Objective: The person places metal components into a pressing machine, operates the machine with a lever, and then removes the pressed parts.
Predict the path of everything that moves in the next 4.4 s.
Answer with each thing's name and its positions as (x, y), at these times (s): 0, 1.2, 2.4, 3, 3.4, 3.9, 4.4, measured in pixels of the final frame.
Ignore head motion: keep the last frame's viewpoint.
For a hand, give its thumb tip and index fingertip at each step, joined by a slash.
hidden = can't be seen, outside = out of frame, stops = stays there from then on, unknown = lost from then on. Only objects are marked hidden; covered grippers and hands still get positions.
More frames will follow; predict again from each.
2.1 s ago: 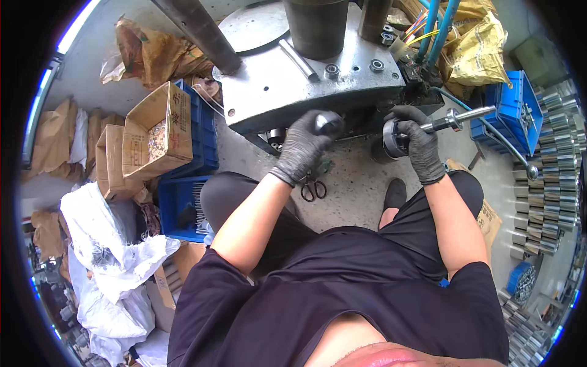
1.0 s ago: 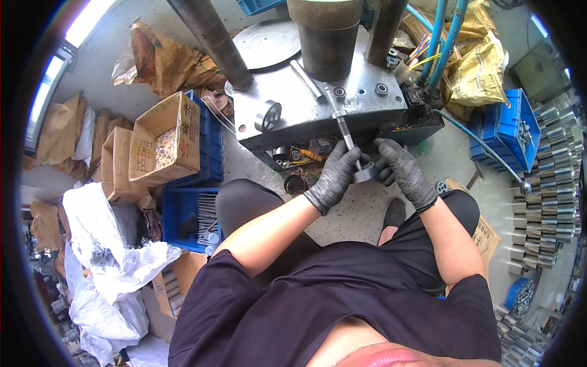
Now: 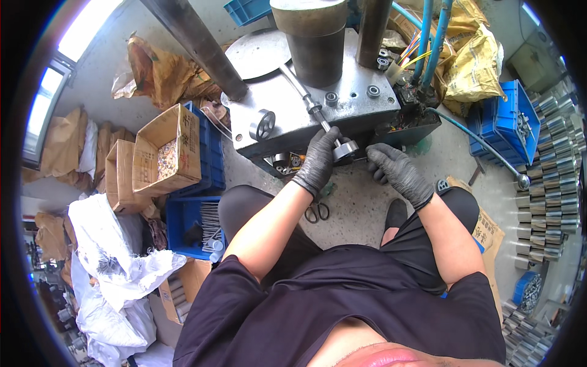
steel shaft with wheel hub: (324, 123) outside outside outside outside outside outside
blue press lever with ball knob: (482, 140) (482, 140) (477, 138) (475, 141) (468, 152) (466, 153) (465, 161)
left hand: (333, 128)/(343, 133) outside outside outside outside outside outside
right hand: (370, 151)/(366, 151) (347, 175)/(347, 167) (494, 174)/(494, 158) (490, 185)/(484, 169) (476, 209)/(475, 196) (475, 209)/(472, 199) (473, 210)/(472, 205)

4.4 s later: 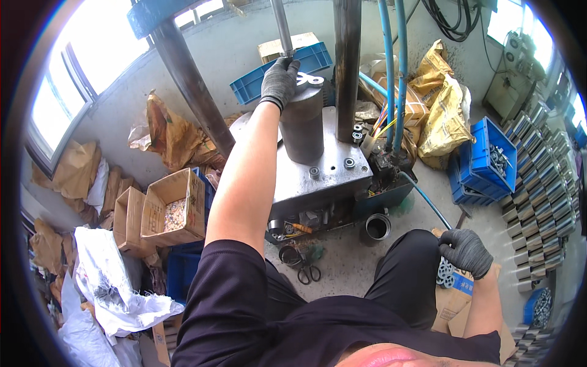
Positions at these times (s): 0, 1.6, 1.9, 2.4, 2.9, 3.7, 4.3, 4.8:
blue press lever with ball knob: (433, 207) (444, 170) (441, 159) (436, 199) (433, 202) (435, 199) (436, 196) (439, 180)
right hand: (444, 247)/(444, 243) (465, 151)/(463, 144) (463, 122)/(458, 111) (449, 237)/(446, 233) (446, 244)/(447, 243) (450, 232)/(446, 225) (452, 226)/(448, 219) (463, 171)/(461, 161)

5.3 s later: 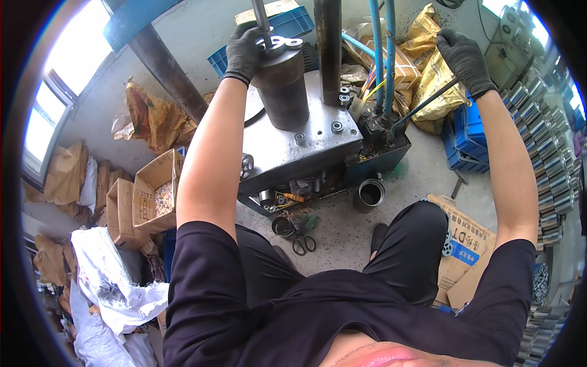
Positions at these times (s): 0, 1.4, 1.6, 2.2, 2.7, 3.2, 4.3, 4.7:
steel shaft with wheel hub: (264, 29) (263, 34) (263, 34) (263, 34) (263, 34) (264, 32) (232, 42) (236, 38)
blue press lever with ball knob: (428, 99) (433, 141) (426, 150) (442, 153) stops
small ball bearing: (299, 138) hidden hidden (315, 179) (334, 149) (328, 137) (286, 45) (286, 43)
left hand: (256, 28)/(261, 25) (303, 156)/(297, 150) (299, 145)/(293, 142) (312, 172)/(314, 166) (252, 33)/(239, 32) (279, 38)/(268, 31) (245, 29)/(227, 33) (249, 28)/(231, 31)
right hand: (439, 36)/(441, 32) (457, 133)/(458, 124) (433, 187)/(432, 176) (322, 190)/(318, 173) (337, 160)/(338, 151) (330, 145)/(331, 136) (281, 50)/(287, 41) (278, 50)/(284, 35)

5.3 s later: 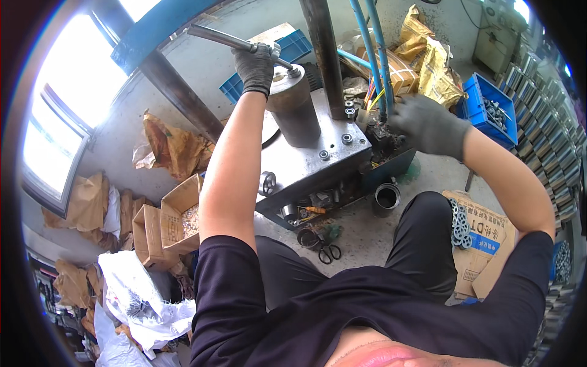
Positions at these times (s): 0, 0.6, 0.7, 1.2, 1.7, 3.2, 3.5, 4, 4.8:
steel shaft with wheel hub: (253, 49) (254, 47) (258, 47) (258, 40) (274, 30) stops
blue press lever with ball knob: (438, 131) (430, 114) (428, 108) (423, 105) (423, 113) (436, 158) (434, 155) (430, 116) (432, 144)
left hand: (264, 45)/(251, 44) (268, 43)/(259, 45) (271, 45)/(262, 49) (271, 38)/(261, 35) (284, 31)/(273, 29) (287, 30)/(278, 29) (286, 30)/(277, 29) (290, 29)/(278, 29) (283, 30)/(274, 30)
right hand: (408, 135)/(402, 127) (428, 69)/(431, 66) (418, 52)/(423, 50) (414, 48)/(417, 47) (420, 66)/(430, 69) (456, 199)/(455, 194) (456, 191)/(451, 183) (443, 69)/(440, 59) (455, 156)/(446, 147)

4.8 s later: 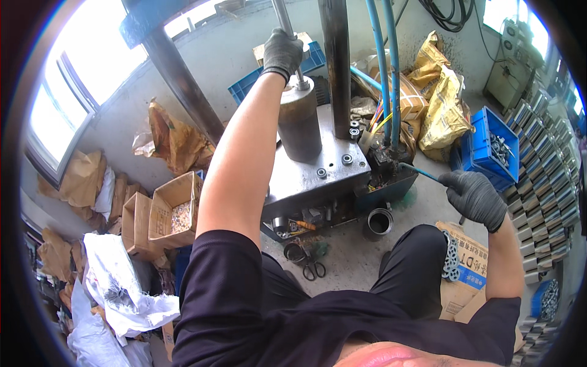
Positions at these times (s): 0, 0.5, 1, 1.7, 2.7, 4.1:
steel shaft with wheel hub: (290, 39) (291, 37) (291, 36) (292, 36) (290, 43) (309, 185)
blue press lever with ball knob: (431, 176) (432, 187) (432, 187) (433, 189) (433, 132) (441, 178)
small ball bearing: (302, 87) (302, 85) (303, 85) (303, 85) (301, 84) (338, 221)
left hand: (297, 39)/(288, 38) (298, 39)/(290, 38) (298, 39)/(290, 38) (299, 39)/(289, 39) (293, 44)/(289, 46) (299, 175)/(325, 180)
right hand: (453, 190)/(445, 180) (449, 221)/(445, 214) (450, 225)/(445, 216) (449, 230)/(445, 222) (436, 71)/(436, 65) (374, 233)/(371, 223)

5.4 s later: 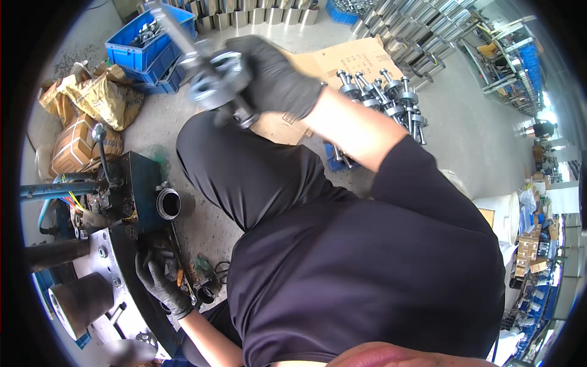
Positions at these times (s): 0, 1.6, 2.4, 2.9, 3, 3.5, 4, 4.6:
steel shaft with wheel hub: (202, 69) (390, 90) (383, 89) hidden hidden hidden hidden hidden
left hand: (150, 261)/(139, 253) (164, 235)/(158, 225) (160, 238)/(152, 228) unknown
right hand: (234, 35)/(197, 69) (387, 107)/(380, 83) (381, 81)/(385, 73) (186, 193)/(165, 197) (180, 215)/(161, 220) (171, 227)/(168, 228) (178, 227)/(173, 227) (168, 223)/(167, 222)

